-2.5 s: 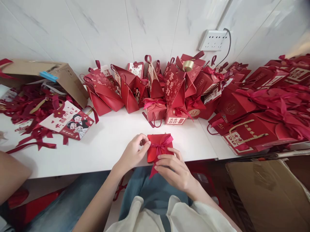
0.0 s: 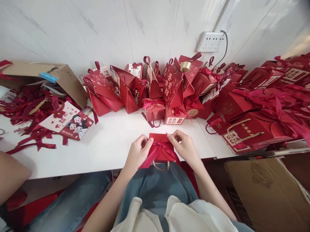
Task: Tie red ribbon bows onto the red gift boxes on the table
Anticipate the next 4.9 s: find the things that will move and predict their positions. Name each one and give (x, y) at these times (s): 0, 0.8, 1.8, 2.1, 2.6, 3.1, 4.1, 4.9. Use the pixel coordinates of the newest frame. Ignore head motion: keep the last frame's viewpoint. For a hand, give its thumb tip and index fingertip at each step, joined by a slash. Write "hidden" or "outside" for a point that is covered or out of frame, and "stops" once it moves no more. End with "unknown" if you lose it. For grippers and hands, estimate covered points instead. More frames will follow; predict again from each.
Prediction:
red gift box with satin bow and gold rope handle: (161, 148) (161, 146) (162, 142) (162, 142) (161, 144) (159, 145) (163, 143) (186, 150)
left hand: (152, 138)/(146, 148) (150, 136)/(144, 148) (155, 146)/(151, 146) (154, 143)/(150, 143) (151, 141)/(151, 140) (151, 138)/(148, 139) (155, 143)/(151, 150) (180, 162)/(175, 177)
right hand: (167, 134)/(173, 143) (175, 139)/(176, 146) (155, 154)/(151, 150) (151, 158)/(149, 156) (155, 160)/(154, 163) (159, 167)/(156, 169) (165, 159)/(175, 129) (180, 167)/(216, 139)

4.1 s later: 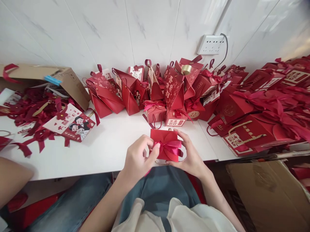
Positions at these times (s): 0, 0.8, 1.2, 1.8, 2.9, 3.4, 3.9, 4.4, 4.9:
red gift box with satin bow and gold rope handle: (165, 145) (186, 151) (239, 151) outside outside hidden hidden hidden hidden
left hand: (156, 145)/(153, 152) (181, 165)/(177, 179) (187, 134)/(182, 140) (205, 148)/(208, 145) (212, 152)/(211, 148) (208, 151)/(208, 149) (202, 153)/(211, 152) (161, 136)/(160, 140) (133, 114)/(136, 118)
right hand: (167, 161)/(176, 131) (182, 169)/(218, 141) (236, 170)/(302, 149) outside unknown

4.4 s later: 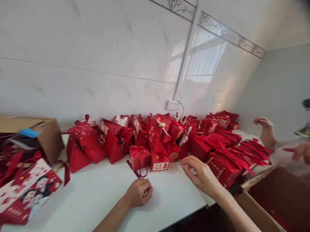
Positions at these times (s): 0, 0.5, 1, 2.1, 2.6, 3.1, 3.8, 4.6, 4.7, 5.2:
red triangular gift box with ribbon loop: (91, 143) (91, 143) (91, 143) (94, 150) (144, 172) (142, 174) (141, 172) (140, 173) (140, 174) (140, 176)
left hand: (150, 186)/(150, 193) (120, 162)/(123, 167) (98, 160)/(98, 151) (95, 159)/(63, 161) (140, 175)/(140, 167) (135, 183)/(142, 170) (135, 168)/(133, 168) (139, 168)/(140, 164) stops
right hand: (184, 166)/(182, 169) (130, 171)/(132, 178) (128, 182)/(130, 190) (136, 176)/(134, 177) (152, 160)/(152, 165) (147, 167)/(147, 169) (149, 164)/(143, 166) (143, 168)/(143, 166) (143, 168)/(143, 166) (144, 165)/(144, 167)

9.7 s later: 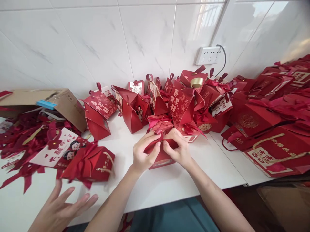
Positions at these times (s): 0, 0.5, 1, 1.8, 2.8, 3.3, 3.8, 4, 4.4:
red triangular gift box with ribbon loop: (161, 153) (158, 155) (159, 153) (158, 154) (156, 154) (148, 159) (154, 162) (158, 164) (165, 165)
red gift box with round gold emblem and bow: (92, 164) (92, 164) (92, 164) (92, 164) (92, 164) (92, 164) (92, 164) (92, 164) (113, 147)

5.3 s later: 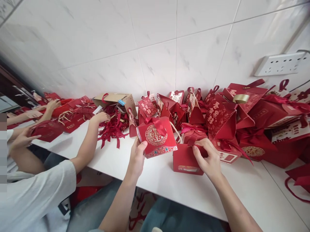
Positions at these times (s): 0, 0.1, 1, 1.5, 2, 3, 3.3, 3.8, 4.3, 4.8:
red triangular gift box with ribbon loop: (188, 159) (187, 159) (186, 159) (185, 157) (182, 151) (187, 155) stops
red gift box with round gold emblem and bow: (157, 137) (158, 137) (159, 115) (176, 74) (183, 70) (194, 100) (200, 108) (199, 107) (201, 101) (208, 101)
left hand: (146, 140)/(147, 130) (148, 142)/(148, 130) (161, 121)/(141, 110) (185, 81)/(165, 73) (184, 77)/(172, 71) (182, 105)/(184, 91) (186, 112)/(184, 89) (189, 118)/(177, 92) (189, 116)/(173, 87) (189, 110)/(183, 93)
right hand: (195, 146)/(193, 149) (195, 146)/(193, 149) (194, 145)/(190, 148) (194, 144)/(190, 147) (192, 145)/(189, 145) (239, 111)/(250, 89) (215, 106)/(225, 84) (210, 106)/(215, 87) unknown

